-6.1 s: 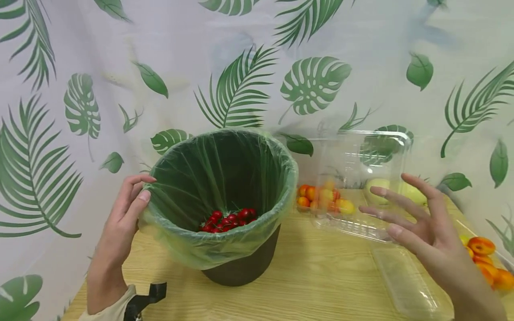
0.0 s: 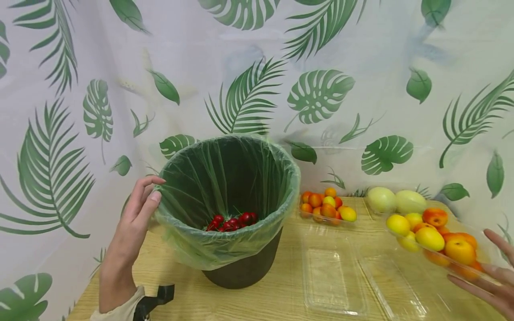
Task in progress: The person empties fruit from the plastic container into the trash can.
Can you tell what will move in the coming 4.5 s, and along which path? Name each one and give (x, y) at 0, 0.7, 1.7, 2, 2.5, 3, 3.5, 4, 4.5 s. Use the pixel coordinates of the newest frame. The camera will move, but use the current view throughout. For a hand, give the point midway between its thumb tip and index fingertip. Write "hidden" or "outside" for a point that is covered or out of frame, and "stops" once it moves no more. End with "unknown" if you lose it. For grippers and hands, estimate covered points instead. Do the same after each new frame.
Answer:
clear plastic container of yellow and orange fruit: (434, 241) (397, 208) (353, 161) (337, 152) (297, 142) (281, 144) (275, 148) (274, 150) (277, 153)
right hand: (478, 242) (442, 204) (405, 158) (387, 146) (344, 139) (318, 143) (309, 149) (305, 153) (306, 158)

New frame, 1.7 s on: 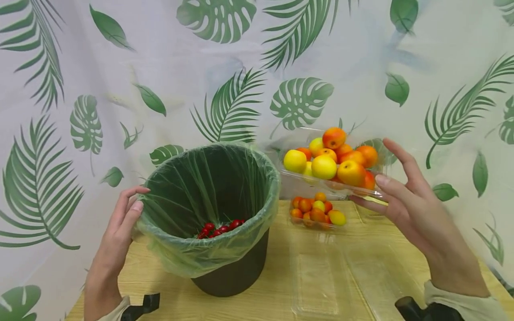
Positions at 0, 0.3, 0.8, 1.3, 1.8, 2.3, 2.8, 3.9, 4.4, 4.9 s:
clear plastic container of yellow and orange fruit: (332, 164) (315, 155) (274, 148) (259, 150) (253, 154) (251, 156) (253, 159) (252, 162) stops
right hand: (380, 159) (361, 148) (318, 143) (294, 148) (285, 154) (281, 158) (282, 162) (278, 170) stops

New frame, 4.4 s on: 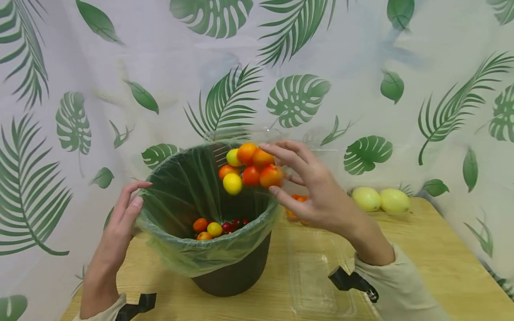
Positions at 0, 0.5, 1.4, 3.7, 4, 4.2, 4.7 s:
clear plastic container of yellow and orange fruit: (247, 162) (247, 162) (296, 151) hidden (427, 260) stops
right hand: (274, 169) (276, 169) (343, 155) unknown

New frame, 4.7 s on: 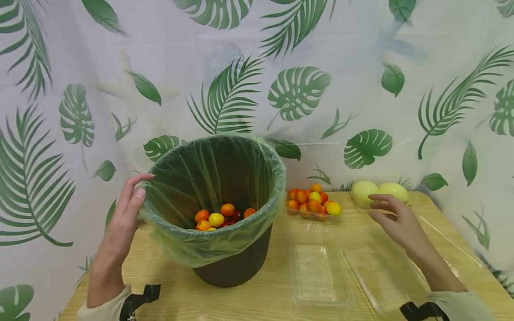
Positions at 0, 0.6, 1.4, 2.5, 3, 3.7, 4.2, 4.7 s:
clear plastic container of mostly orange fruit: (312, 204) (312, 204) (311, 204) (312, 202) (319, 188) (324, 167) (328, 145) (291, 134)
right hand: (368, 199) (341, 200) (335, 202) (333, 197) (347, 183) (362, 165) (370, 142) (341, 130)

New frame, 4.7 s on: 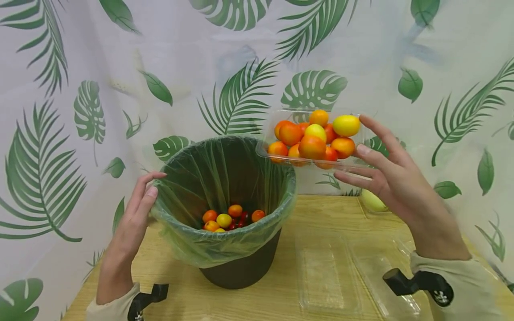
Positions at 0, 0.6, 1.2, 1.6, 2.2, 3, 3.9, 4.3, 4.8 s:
clear plastic container of mostly orange fruit: (312, 140) (274, 143) (266, 147) (265, 148) (266, 146) (262, 151) stops
right hand: (359, 136) (316, 139) (305, 145) (302, 145) (298, 151) (291, 160) stops

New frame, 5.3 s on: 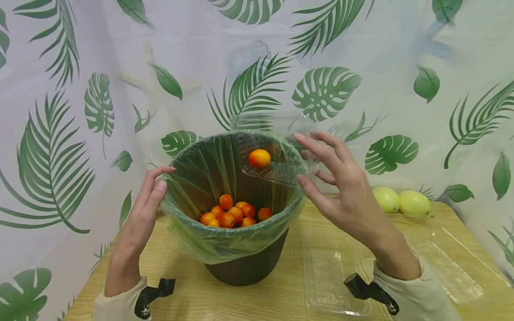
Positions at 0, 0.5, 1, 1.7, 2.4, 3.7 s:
clear plastic container of mostly orange fruit: (271, 150) (271, 150) (272, 151) (310, 142) (368, 165) (330, 222)
right hand: (304, 161) (302, 162) (302, 163) (348, 153) (401, 174) (360, 199)

